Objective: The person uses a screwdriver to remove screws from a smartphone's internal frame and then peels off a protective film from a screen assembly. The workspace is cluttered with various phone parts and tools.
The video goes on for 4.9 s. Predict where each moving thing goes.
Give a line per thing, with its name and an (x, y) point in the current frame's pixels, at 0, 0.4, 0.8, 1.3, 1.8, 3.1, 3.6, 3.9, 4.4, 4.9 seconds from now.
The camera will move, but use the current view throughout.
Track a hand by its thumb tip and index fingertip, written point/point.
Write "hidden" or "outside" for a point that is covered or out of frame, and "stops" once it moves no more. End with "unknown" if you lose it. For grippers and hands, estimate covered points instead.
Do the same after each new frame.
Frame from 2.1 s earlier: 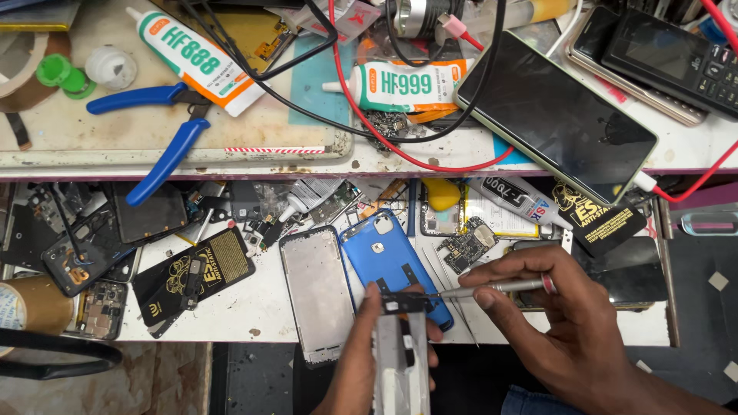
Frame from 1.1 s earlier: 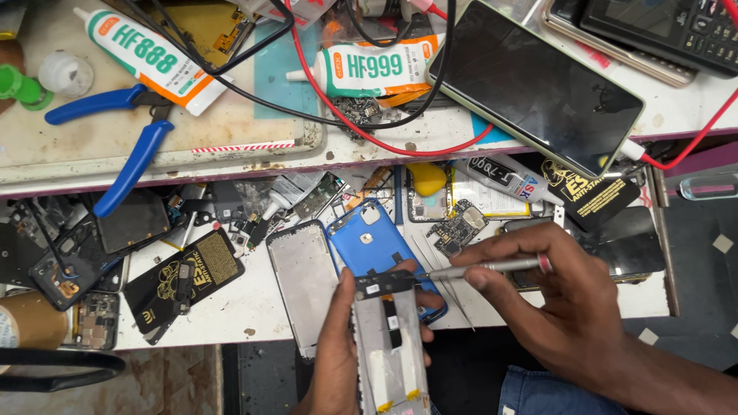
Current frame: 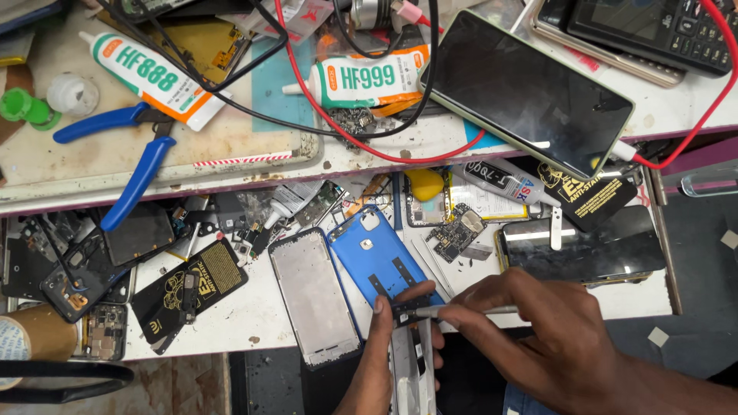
silver precision screwdriver with red cap: (467, 310) (458, 308) (459, 293) (462, 295) (471, 306) (468, 299) (474, 292) (473, 295) stops
left hand: (374, 295)/(426, 293) (370, 297)/(431, 312) (370, 292)/(435, 320) (376, 290)/(435, 317) (378, 294)/(442, 324) (377, 290)/(439, 324) (365, 285)/(428, 289) (373, 289)/(438, 305) (375, 289)/(443, 319) (377, 290)/(442, 318)
right hand: (456, 322)/(472, 304) (440, 333)/(447, 292) (453, 305)/(465, 278) (466, 310)/(472, 283) (466, 310)/(489, 297) (468, 317)/(480, 284) (477, 300)/(487, 277) (474, 305)/(485, 281) (469, 306)/(487, 283) (469, 309)/(489, 286)

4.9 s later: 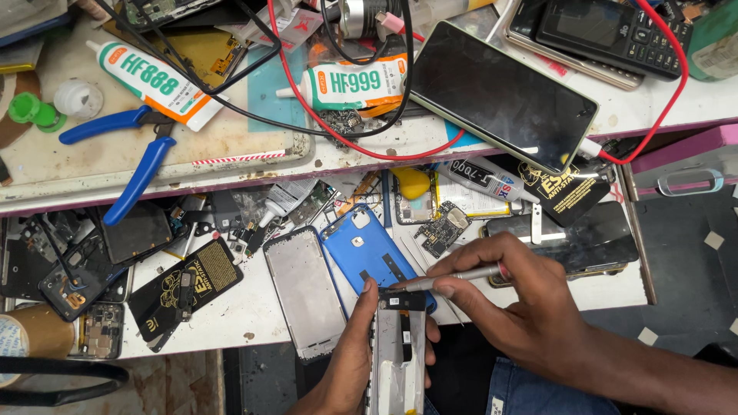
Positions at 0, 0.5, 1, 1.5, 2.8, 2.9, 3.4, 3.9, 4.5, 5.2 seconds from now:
silver smartphone inner frame: (398, 360) (396, 357) (395, 357) (392, 357) (375, 348) (375, 349) (387, 356) (390, 356) stops
silver precision screwdriver with red cap: (447, 278) (439, 274) (437, 275) (440, 273) (446, 258) (447, 258) (440, 284) (439, 286) (438, 290) (435, 283)
small black phone speaker cover: (402, 301) (397, 300) (397, 300) (394, 297) (364, 276) (365, 277) (390, 288) (392, 288) (390, 294) (393, 298)
left hand: (365, 280)/(428, 308) (362, 280)/(423, 307) (362, 280)/(422, 307) (357, 276)/(418, 295) (325, 266)/(400, 269) (326, 268)/(397, 268) (351, 274)/(422, 292) (352, 276)/(423, 292) (356, 278)/(419, 292) (357, 278)/(421, 314)
right hand: (447, 290)/(465, 268) (444, 287)/(447, 264) (447, 286)/(448, 264) (447, 276)/(453, 258) (448, 261)/(453, 243) (448, 261)/(455, 242) (443, 292)/(453, 280) (445, 297)/(458, 282) (432, 300)/(451, 285) (442, 289)/(446, 265)

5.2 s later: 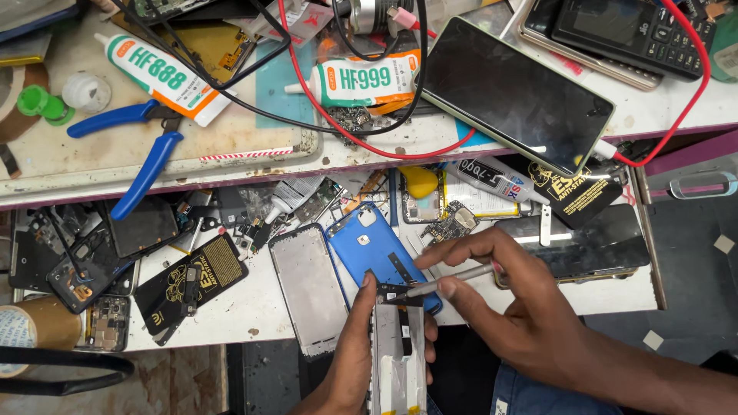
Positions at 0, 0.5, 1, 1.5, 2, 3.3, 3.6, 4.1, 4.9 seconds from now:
silver smartphone inner frame: (399, 357) (395, 356) (394, 354) (381, 340) (380, 338) (389, 362) (390, 362) (383, 362) (400, 369)
silver precision screwdriver with red cap: (444, 282) (443, 283) (450, 280) (465, 262) (460, 266) (441, 303) (423, 335) (427, 354) (471, 298)
small black phone speaker cover: (399, 295) (395, 292) (396, 294) (373, 274) (373, 273) (370, 293) (368, 294) (368, 292) (399, 314)
left hand: (363, 274)/(428, 312) (362, 270)/(424, 314) (360, 274)/(422, 306) (330, 263)/(406, 268) (329, 262)/(405, 271) (326, 281)/(398, 271) (330, 280)/(390, 278) (330, 276)/(391, 278) (354, 283)/(440, 302)
right hand: (451, 288)/(456, 264) (448, 286)/(446, 266) (453, 285)/(455, 267) (466, 263)/(469, 245) (460, 266)/(464, 246) (441, 313)/(449, 291) (437, 375)/(425, 365) (422, 394)/(437, 389) (449, 320)/(447, 267)

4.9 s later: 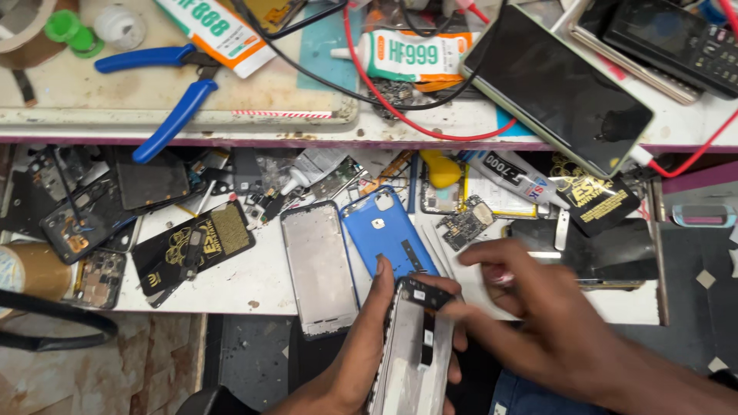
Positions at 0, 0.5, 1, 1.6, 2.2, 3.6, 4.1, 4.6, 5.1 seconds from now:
silver smartphone inner frame: (413, 354) (439, 364) (442, 363) (418, 348) (373, 337) (384, 344) (425, 341) (421, 349) (434, 358)
silver precision screwdriver with red cap: (490, 290) (489, 334) (502, 342) (466, 346) (504, 239) (502, 256) (500, 249) (493, 254) (505, 317)
small black phone speaker cover: (424, 295) (464, 312) (471, 320) (431, 310) (443, 241) (390, 228) stops
left hand: (375, 262)/(456, 292) (439, 279)/(475, 342) (442, 297)/(476, 316) (403, 286)/(435, 302) (326, 250)/(384, 258) (343, 260)/(419, 258) (381, 269)/(439, 263) (385, 274)/(439, 267) (402, 278)/(454, 277)
right hand: (466, 311)/(469, 258) (459, 332)/(475, 309) (462, 338)/(473, 309) (450, 328)/(449, 316) (455, 234)/(457, 243) (498, 189)/(491, 210) (507, 239)/(522, 225) (509, 248)/(520, 241) (505, 300)/(551, 281)

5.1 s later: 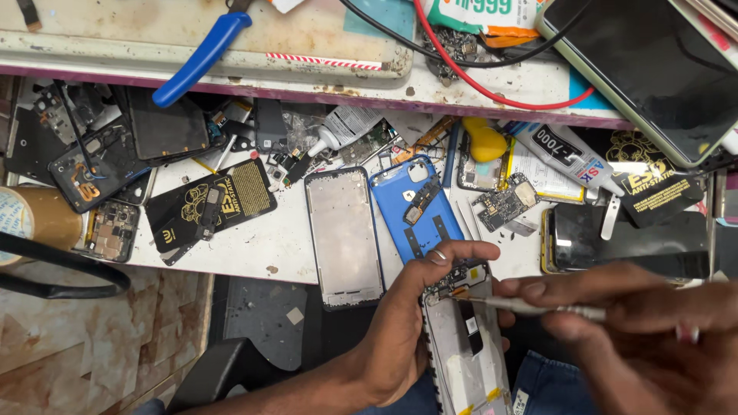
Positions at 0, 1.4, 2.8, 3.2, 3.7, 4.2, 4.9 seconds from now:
silver smartphone inner frame: (467, 346) (460, 355) (460, 360) (462, 357) (462, 357) (459, 356) (433, 347)
silver precision screwdriver with red cap: (565, 311) (536, 274) (535, 296) (536, 274) (534, 267) (536, 261) (531, 240)
left hand: (437, 255)/(492, 258) (434, 247)/(485, 286) (427, 238)/(490, 284) (420, 235)/(482, 281) (419, 238)/(486, 282) (418, 235)/(479, 283) (445, 255)/(465, 269)
right hand: (565, 291)/(633, 275) (519, 283)/(534, 239) (521, 306)/(537, 279) (534, 292)/(540, 242) (538, 275)/(543, 230) (535, 269)/(543, 231) (532, 242)/(543, 212)

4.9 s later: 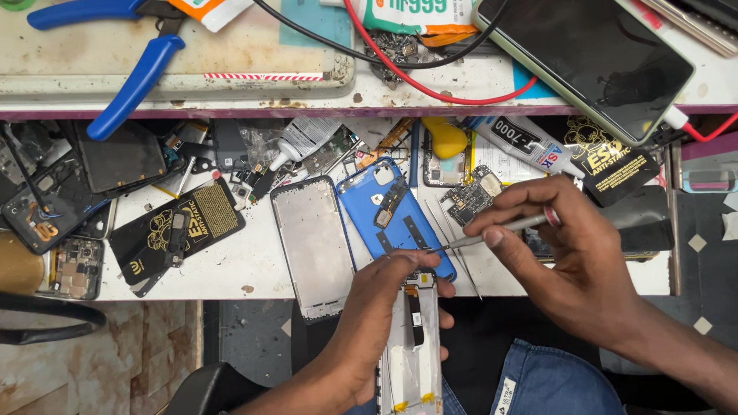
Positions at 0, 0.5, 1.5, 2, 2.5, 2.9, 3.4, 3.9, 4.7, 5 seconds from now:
silver smartphone inner frame: (409, 349) (411, 339) (415, 334) (422, 341) (437, 362) (415, 358) (418, 362) (419, 365) (421, 358) (419, 340)
silver precision screwdriver with red cap: (494, 234) (504, 225) (502, 247) (495, 250) (486, 270) (527, 336) (487, 369) (547, 329) (511, 332) (528, 352)
left hand: (412, 256)/(437, 267) (412, 250)/(424, 268) (388, 228)/(447, 267) (406, 235)/(461, 283) (407, 259)/(479, 312) (372, 230)/(446, 285) (379, 228)/(441, 279) (384, 236)/(456, 300) (376, 241)/(461, 298) (360, 237)/(444, 255)
right hand: (495, 235)/(502, 204) (501, 225)/(511, 197) (504, 239)/(509, 214) (501, 238)/(508, 220) (487, 238)/(481, 238) (488, 297)/(479, 299) (444, 388)/(413, 348) (490, 261)/(475, 262) (457, 322)/(442, 302) (491, 266)/(472, 275)

